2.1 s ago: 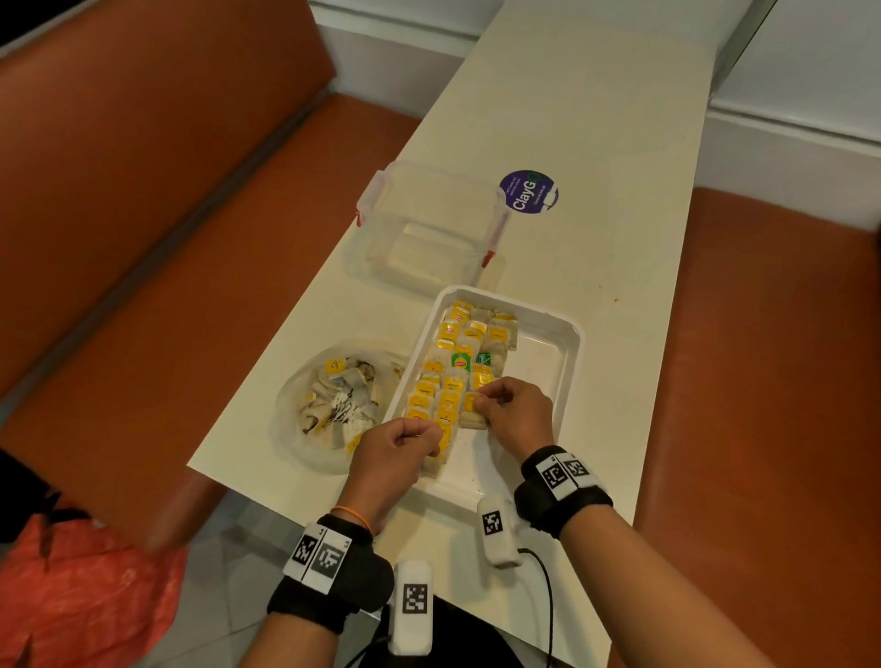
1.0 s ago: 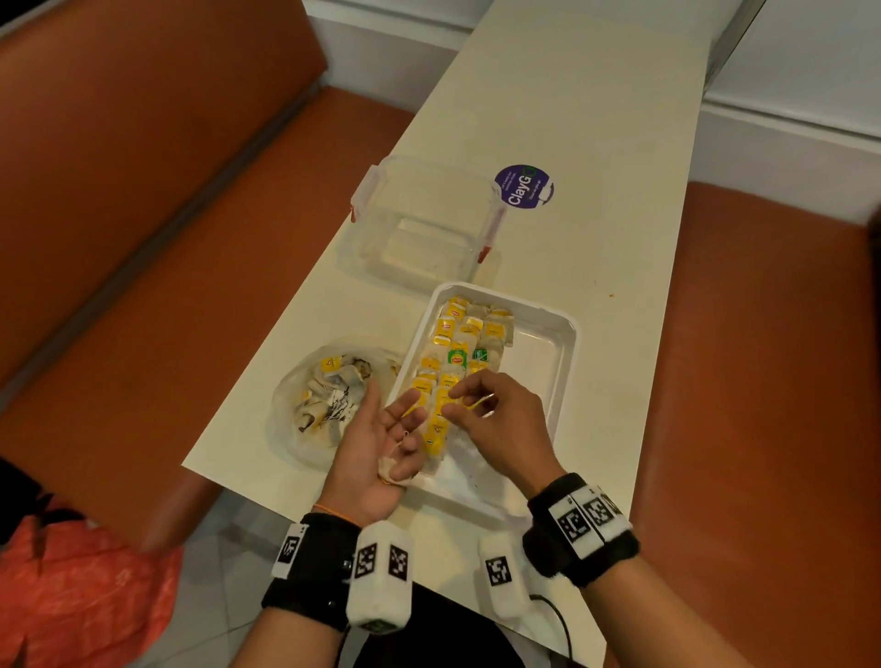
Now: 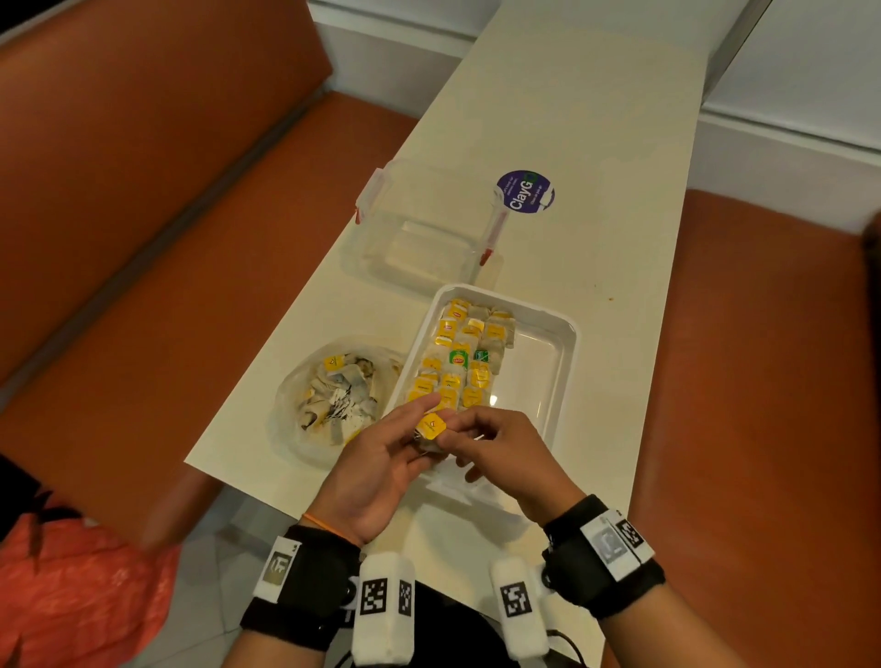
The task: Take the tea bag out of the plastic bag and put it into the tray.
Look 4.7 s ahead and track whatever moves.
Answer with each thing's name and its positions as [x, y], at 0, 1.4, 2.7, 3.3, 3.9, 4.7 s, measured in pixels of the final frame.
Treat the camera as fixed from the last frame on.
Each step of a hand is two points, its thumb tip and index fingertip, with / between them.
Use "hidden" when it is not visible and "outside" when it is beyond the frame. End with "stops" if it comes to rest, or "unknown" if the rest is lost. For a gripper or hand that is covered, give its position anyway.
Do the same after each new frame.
tea bag with yellow tag: [431, 428] [453, 431] [472, 417] hidden hidden hidden
small bunch of tea bags: [344, 401] [344, 401] [344, 401] [344, 401] [351, 395] [358, 387]
left hand: [425, 411]/[442, 396] [447, 444]/[454, 399] [466, 432]/[474, 426] [357, 405]/[356, 388] [362, 393]/[363, 365] [347, 393]/[357, 370]
right hand: [441, 437]/[445, 439] [456, 438]/[460, 434] [464, 421]/[481, 424] [446, 391]/[459, 383] [379, 361]/[389, 361] [386, 356]/[390, 366]

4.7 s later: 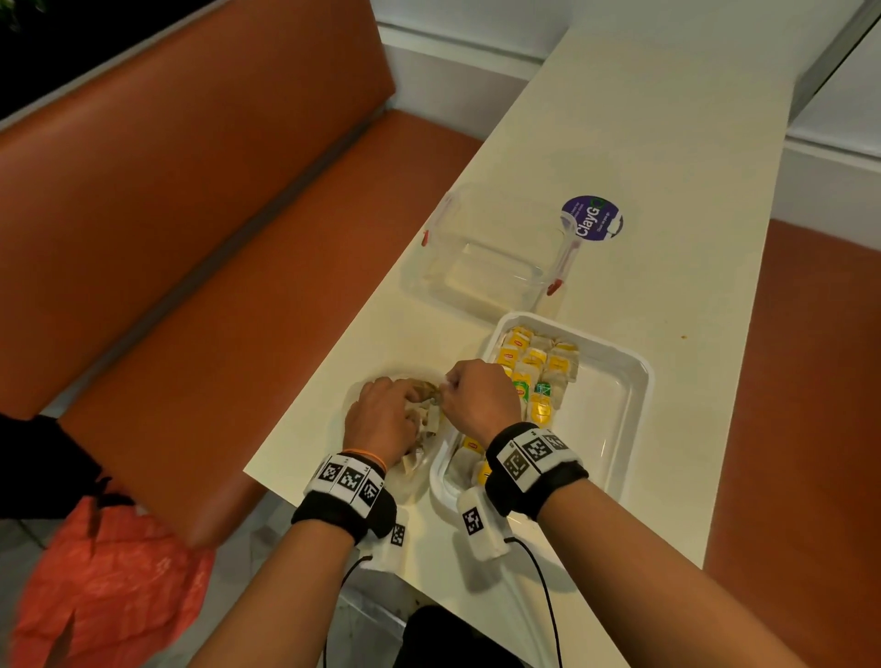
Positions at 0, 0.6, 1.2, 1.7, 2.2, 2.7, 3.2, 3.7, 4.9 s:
tea bag with yellow tag: hidden hidden hidden hidden hidden [405, 421] [475, 422] [504, 460] [530, 455]
small bunch of tea bags: [421, 415] [411, 413] [389, 434] [383, 434] [373, 447] [362, 446] [421, 454] [465, 491] [484, 468]
left hand: [404, 416]/[415, 393] [400, 426]/[403, 397] [383, 431]/[382, 410] [378, 450]/[399, 412] [361, 388]/[393, 408] [362, 394]/[370, 415] [465, 437]/[462, 435] [498, 439]/[504, 446] [531, 471]/[538, 455]
right hand: [447, 384]/[450, 393] [445, 392]/[445, 377] [395, 472]/[400, 397] [384, 482]/[373, 401] [406, 443]/[378, 417] [409, 440]/[404, 406] [477, 437]/[477, 406] [523, 456]/[510, 447] [536, 445]/[530, 441]

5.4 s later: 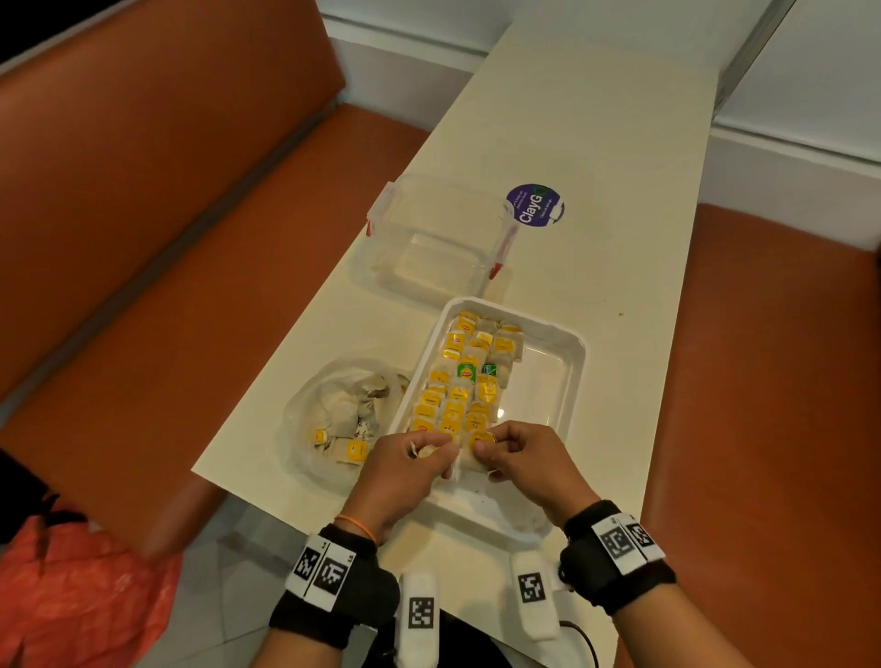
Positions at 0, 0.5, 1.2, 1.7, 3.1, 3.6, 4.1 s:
tea bag with yellow tag: hidden hidden hidden [419, 448] [466, 446] [468, 450] [467, 453]
small bunch of tea bags: [420, 449] [394, 461] [397, 473] [404, 477] [410, 469] [372, 462] [379, 463]
left hand: [454, 442]/[456, 435] [409, 411]/[418, 426] [415, 418]/[424, 429] [386, 401]/[439, 430] [455, 458]/[456, 468] [414, 447]/[418, 454] [420, 449]/[423, 457]
right hand: [475, 446]/[481, 448] [465, 449]/[475, 443] [464, 463]/[484, 448] [460, 433]/[476, 421] [466, 437]/[466, 434] stops

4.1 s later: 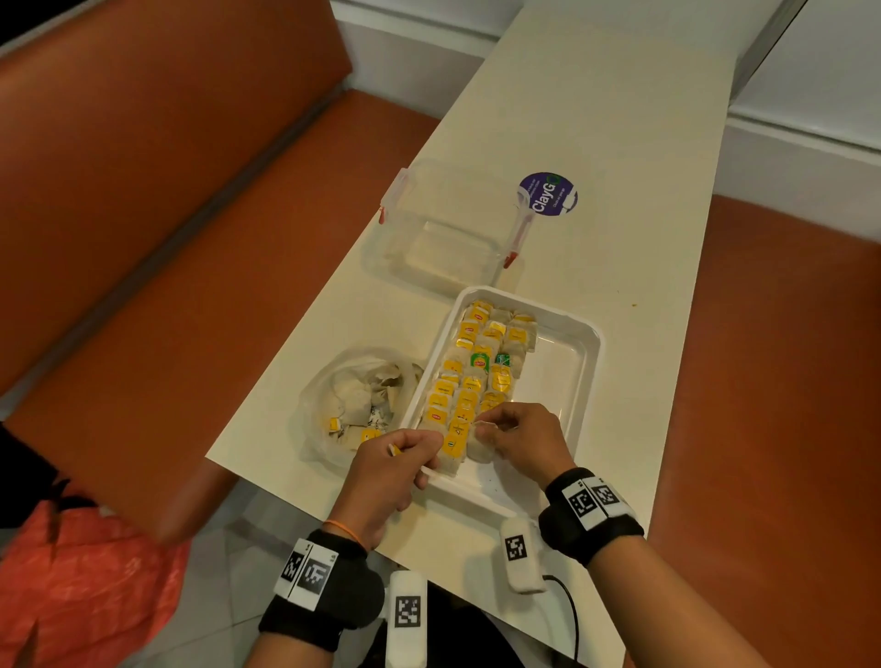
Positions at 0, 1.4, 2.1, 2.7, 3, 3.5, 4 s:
tea bag with yellow tag: hidden [460, 419] [470, 423] [470, 439] [474, 435] [478, 450] [483, 445]
small bunch of tea bags: [395, 450] [438, 467] [439, 477] [448, 458] [452, 449] [431, 455] [411, 461]
left hand: [437, 437]/[439, 445] [462, 418]/[473, 423] [432, 397]/[483, 459] [492, 457]/[485, 443] [494, 456]/[471, 473] [438, 437]/[441, 447] [443, 441]/[444, 452]
right hand: [478, 428]/[477, 423] [484, 421]/[486, 423] [478, 427]/[482, 420] [481, 437]/[486, 432] [484, 434]/[488, 431] [477, 444]/[479, 446] [476, 442]/[491, 427]

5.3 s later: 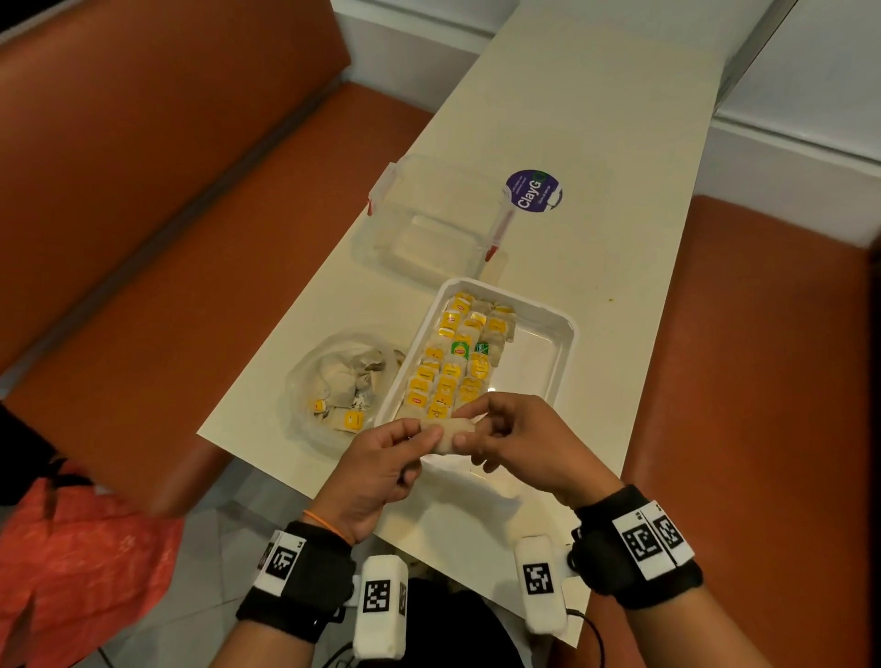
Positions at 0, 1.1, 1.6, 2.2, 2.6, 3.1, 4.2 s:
tea bag with yellow tag: hidden hidden hidden hidden [383, 455] [424, 447] [489, 411]
left hand: [435, 430]/[439, 437] [441, 441]/[450, 428] [397, 406]/[413, 415] [392, 405]/[407, 413] [366, 379]/[413, 401] [388, 374]/[447, 398] [482, 418]/[478, 409]
right hand: [454, 442]/[456, 420] [442, 432]/[450, 426] [447, 441]/[451, 438] [449, 454]/[467, 428] [441, 433]/[458, 413] [411, 469]/[413, 433] [486, 423]/[487, 423]

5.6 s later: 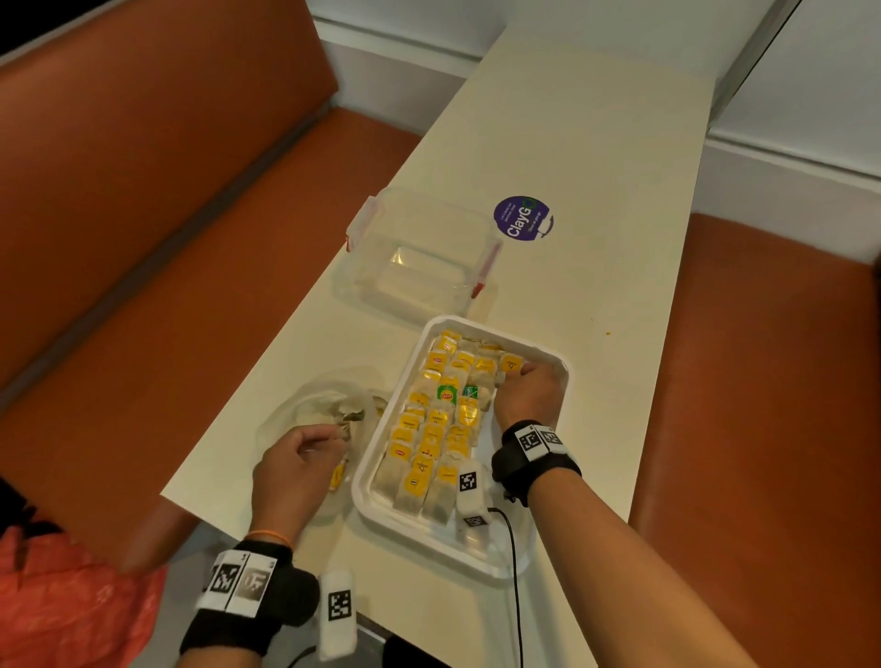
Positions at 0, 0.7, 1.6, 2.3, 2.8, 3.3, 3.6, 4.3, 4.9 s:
large bunch of tea bags: [335, 424] [354, 430] [346, 435] [308, 432] [288, 433] [284, 444] [266, 436] [368, 458] [337, 472]
left hand: [342, 439]/[335, 429] [354, 448]/[361, 413] [351, 437]/[347, 423] [288, 431]/[289, 416] [276, 428]/[294, 414] [261, 443]/[280, 414] [234, 427]/[265, 396] [363, 467]/[362, 440] [336, 423]/[379, 408]
right hand: [518, 373]/[522, 370] [505, 369]/[516, 372] [468, 361]/[477, 357] [306, 483]/[322, 401] [295, 475]/[295, 420] [299, 488]/[284, 408] [320, 415]/[292, 420] [360, 422]/[334, 428] [335, 450]/[319, 436]

